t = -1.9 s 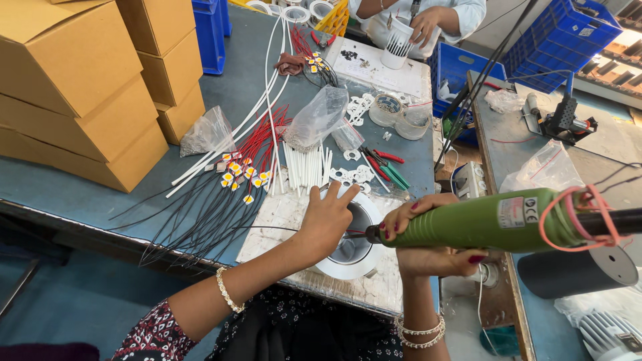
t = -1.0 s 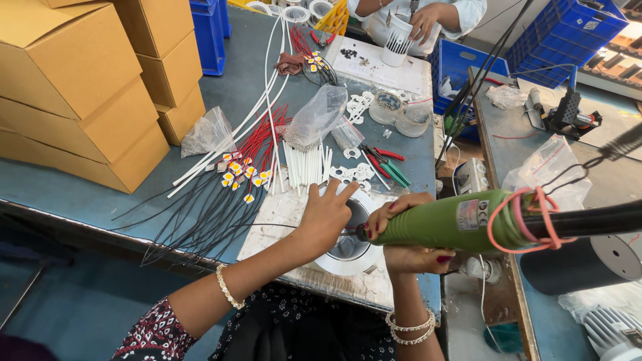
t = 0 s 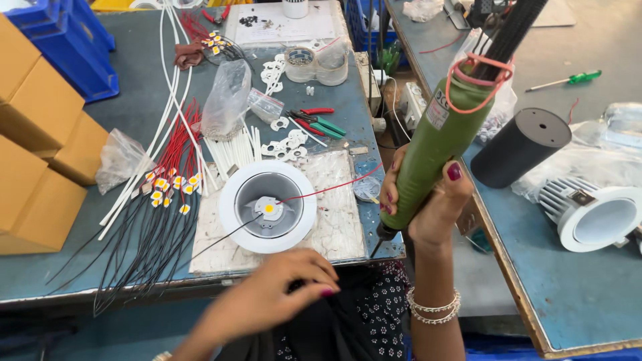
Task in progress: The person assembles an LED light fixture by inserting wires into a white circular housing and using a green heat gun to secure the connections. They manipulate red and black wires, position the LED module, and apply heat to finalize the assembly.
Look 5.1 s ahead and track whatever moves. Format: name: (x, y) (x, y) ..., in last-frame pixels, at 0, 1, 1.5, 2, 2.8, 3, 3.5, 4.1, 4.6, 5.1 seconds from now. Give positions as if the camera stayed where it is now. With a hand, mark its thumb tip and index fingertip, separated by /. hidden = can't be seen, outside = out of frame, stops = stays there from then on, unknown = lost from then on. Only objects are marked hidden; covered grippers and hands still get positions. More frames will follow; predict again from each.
green electric screwdriver: (433, 145) (455, 207) (453, 226) (450, 232) (438, 234) (453, 232) (446, 216) (390, 141) (394, 146) (394, 146)
white circular LED light housing: (268, 207) (268, 207) (268, 207) (268, 207) (268, 207) (268, 207) (268, 207) (282, 206) stops
left hand: (324, 297)/(330, 291) (361, 218)/(318, 187) (369, 216)/(333, 185) (317, 187)/(310, 175) (327, 180)/(322, 181) (353, 229)/(346, 229) (248, 210)/(249, 198) (269, 195)/(290, 182) stops
right hand: (461, 161)/(400, 164) (474, 234)/(411, 222) (477, 256)/(412, 238) (476, 259)/(410, 242) (467, 256)/(412, 242) (487, 267)/(419, 254) (496, 217)/(416, 207) (425, 177)/(352, 160) (415, 184)/(353, 158) (419, 183)/(352, 163)

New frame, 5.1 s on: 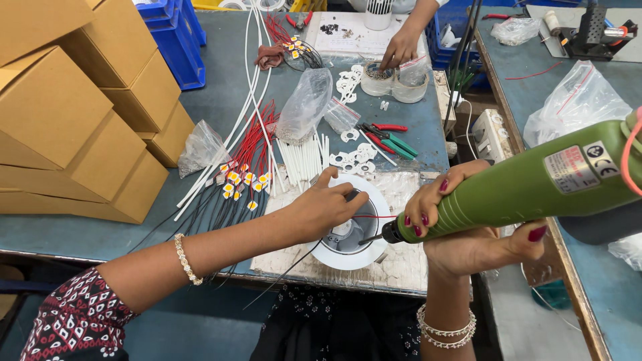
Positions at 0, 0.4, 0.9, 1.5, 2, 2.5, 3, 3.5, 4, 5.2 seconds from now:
green electric screwdriver: (517, 189) (518, 186) (529, 186) (535, 187) (530, 183) (446, 176) (430, 173) (412, 176) (427, 171) (405, 176)
left hand: (334, 209)/(360, 197) (331, 210)/(359, 197) (335, 224)/(333, 202) (334, 232)/(331, 206) (332, 227)/(338, 204) (321, 216)/(352, 193) (321, 209)/(333, 196) (329, 200)/(327, 181) (327, 208)/(327, 180) (324, 212)/(325, 181)
right hand: (555, 241)/(450, 196) (557, 240)/(451, 200) (612, 247)/(483, 197) (620, 252)/(490, 205) (577, 244)/(462, 195) (467, 217)/(401, 177) (447, 210)/(388, 173) (424, 211)/(369, 171) (427, 198)/(378, 167) (407, 206)/(362, 172)

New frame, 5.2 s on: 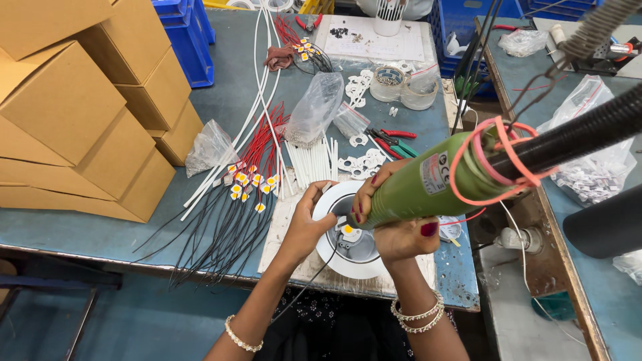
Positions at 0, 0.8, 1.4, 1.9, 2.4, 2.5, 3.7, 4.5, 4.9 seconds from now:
green electric screwdriver: (421, 187) (498, 189) (487, 215) (489, 233) (589, 140) (608, 146) (577, 99) stops
black LED lead wire: (313, 279) (313, 279) (313, 279) (313, 279) (313, 279) (313, 279) (313, 279) (346, 183) (344, 228)
left hand: (335, 218)/(337, 188) (334, 224)/(332, 188) (332, 222)/(331, 187) (334, 225)/(334, 189) (337, 233)/(317, 196) (338, 239)/(320, 201) (321, 227)/(331, 207) (319, 230)/(325, 216) (320, 229)/(327, 213)
right hand: (434, 221)/(382, 182) (516, 218)/(439, 185) (499, 259)/(432, 199) (504, 283)/(419, 219) outside/(511, 182) outside/(532, 183) (358, 255)/(371, 243) (354, 168)/(343, 158) (356, 226)/(354, 221)

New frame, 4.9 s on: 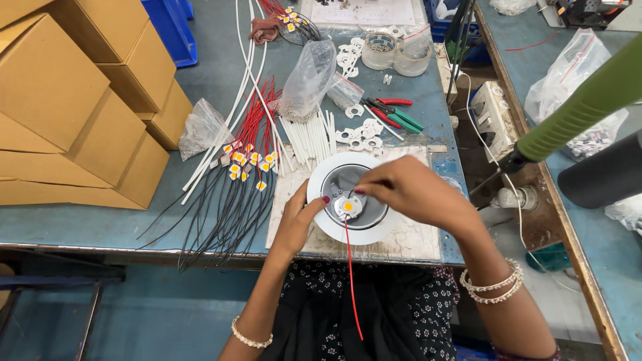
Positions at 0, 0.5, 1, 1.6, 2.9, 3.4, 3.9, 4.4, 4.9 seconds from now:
black LED lead wire: (352, 191) (338, 188) (337, 189) hidden hidden hidden hidden hidden hidden
left hand: (323, 200)/(328, 184) (324, 201)/(329, 185) (316, 185)/(329, 184) (326, 190)/(332, 182) (319, 194)/(327, 182) (316, 198)/(321, 188) (321, 198)/(329, 192) (324, 194)/(329, 191) (321, 192)/(325, 183)
right hand: (361, 192)/(357, 188) (354, 197)/(358, 198) (348, 196)/(351, 195) (346, 192)/(349, 192) (346, 198)/(350, 195) (350, 197)/(353, 195) (348, 207)/(341, 200) (335, 200)/(340, 196) (364, 194)/(368, 183)

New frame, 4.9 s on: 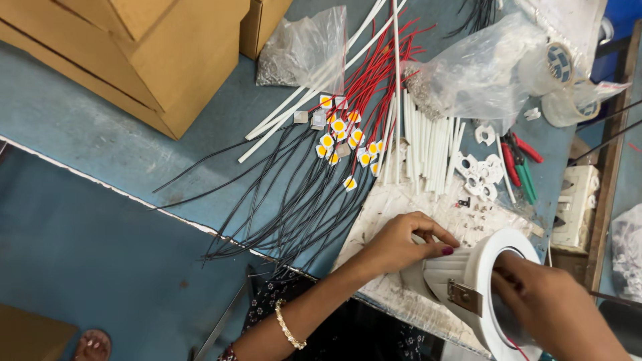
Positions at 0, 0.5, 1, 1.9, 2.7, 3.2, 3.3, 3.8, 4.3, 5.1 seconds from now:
white circular LED light housing: (487, 288) (500, 298) (496, 296) (505, 288) (499, 290) (497, 290) (499, 292) (497, 288) (499, 291) (490, 283)
black LED lead wire: hidden (532, 288) (515, 293) (532, 246) (525, 248) (542, 255) (535, 251) (540, 253) (533, 251) (540, 254)
left hand: (447, 254)/(454, 243) (456, 249)/(456, 246) (487, 267)/(463, 255) (495, 269)/(478, 247) (488, 271)/(485, 241) (483, 265)/(483, 224) (484, 267)/(484, 224) (483, 264)/(475, 232) (484, 268)/(480, 237) (476, 264)/(467, 237)
right hand: (495, 282)/(496, 266) (562, 274)/(555, 265) (557, 295)/(547, 264) (508, 285)/(487, 261) (499, 286)/(482, 263) (503, 289)/(491, 265) (496, 290)/(485, 265) (502, 290)/(488, 271) (499, 291)/(486, 270) (503, 287)/(490, 269)

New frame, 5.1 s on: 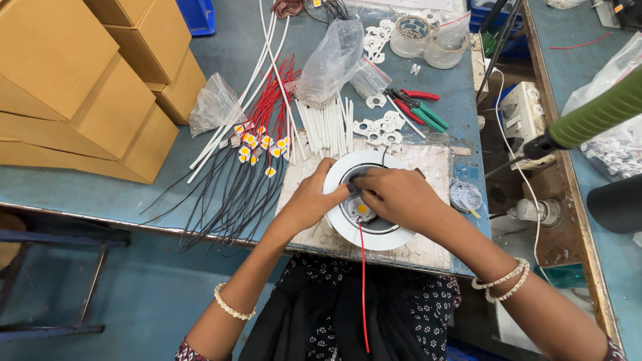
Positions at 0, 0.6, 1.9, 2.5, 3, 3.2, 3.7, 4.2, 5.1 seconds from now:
white circular LED light housing: (372, 201) (372, 202) (376, 205) (349, 168) (369, 183) (378, 189) (374, 199) (377, 204) (377, 204)
black LED lead wire: (383, 158) (370, 156) (374, 156) hidden hidden hidden hidden (390, 175) (390, 175)
right hand: (365, 195)/(357, 187) (355, 194)/(358, 192) (353, 195)/(359, 192) (323, 185)/(326, 177) (325, 187)/(328, 175) (365, 194)/(368, 182) (386, 210)/(385, 193) (418, 343)/(424, 332) (404, 263)/(410, 258)

